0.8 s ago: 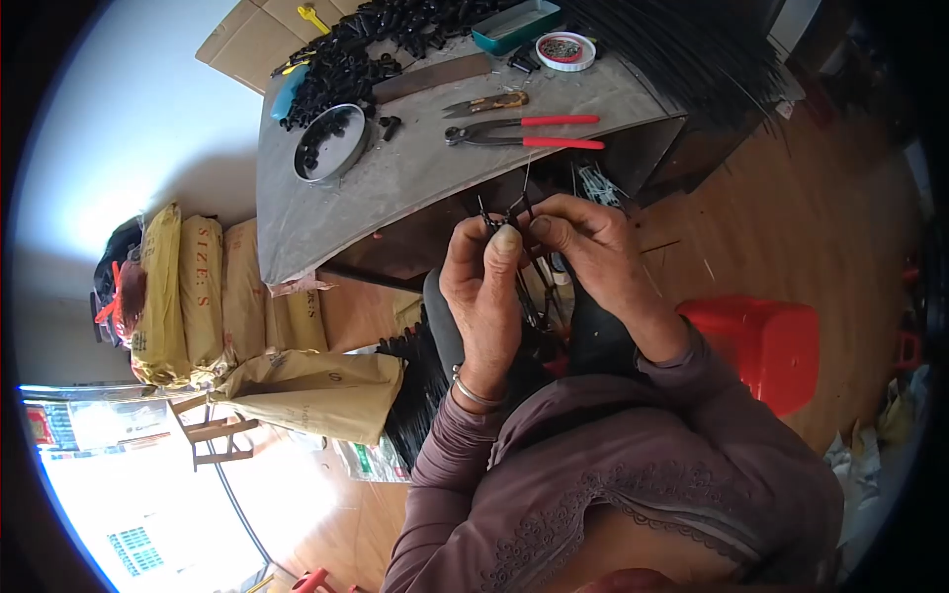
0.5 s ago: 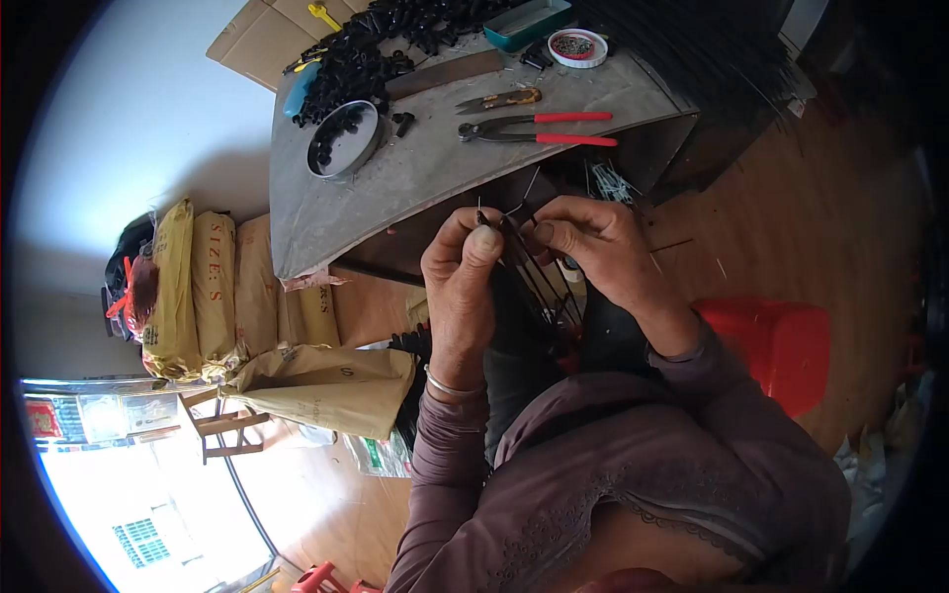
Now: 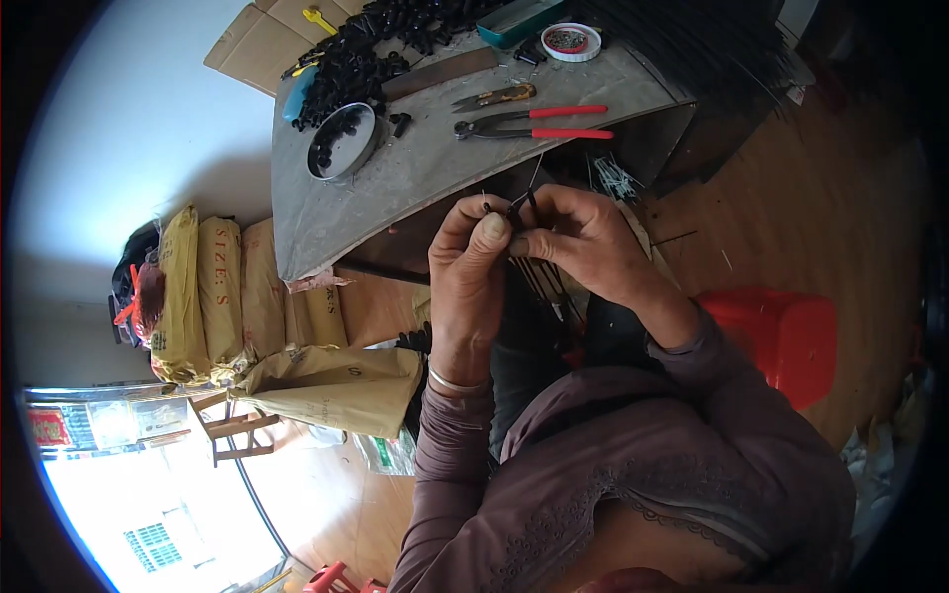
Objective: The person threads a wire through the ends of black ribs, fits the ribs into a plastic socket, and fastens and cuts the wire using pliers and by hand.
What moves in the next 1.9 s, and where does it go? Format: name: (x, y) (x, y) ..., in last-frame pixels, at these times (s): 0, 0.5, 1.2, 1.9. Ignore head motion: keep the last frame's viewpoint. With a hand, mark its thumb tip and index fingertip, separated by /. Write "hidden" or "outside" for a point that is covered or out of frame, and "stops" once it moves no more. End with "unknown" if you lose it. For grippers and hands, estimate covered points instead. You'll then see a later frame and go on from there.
bunch of black ribs: (543, 277) (554, 291) (548, 292) (533, 299)
thin metal wire: (522, 197) (529, 216) (510, 201) (523, 226)
left hand: (492, 223)/(499, 208) (498, 242)/(516, 230) (481, 218)/(493, 213) (512, 236)/(517, 227)
right hand: (518, 239)/(519, 227) (538, 245)/(536, 248) (522, 215)/(517, 212) (534, 213)/(537, 219)

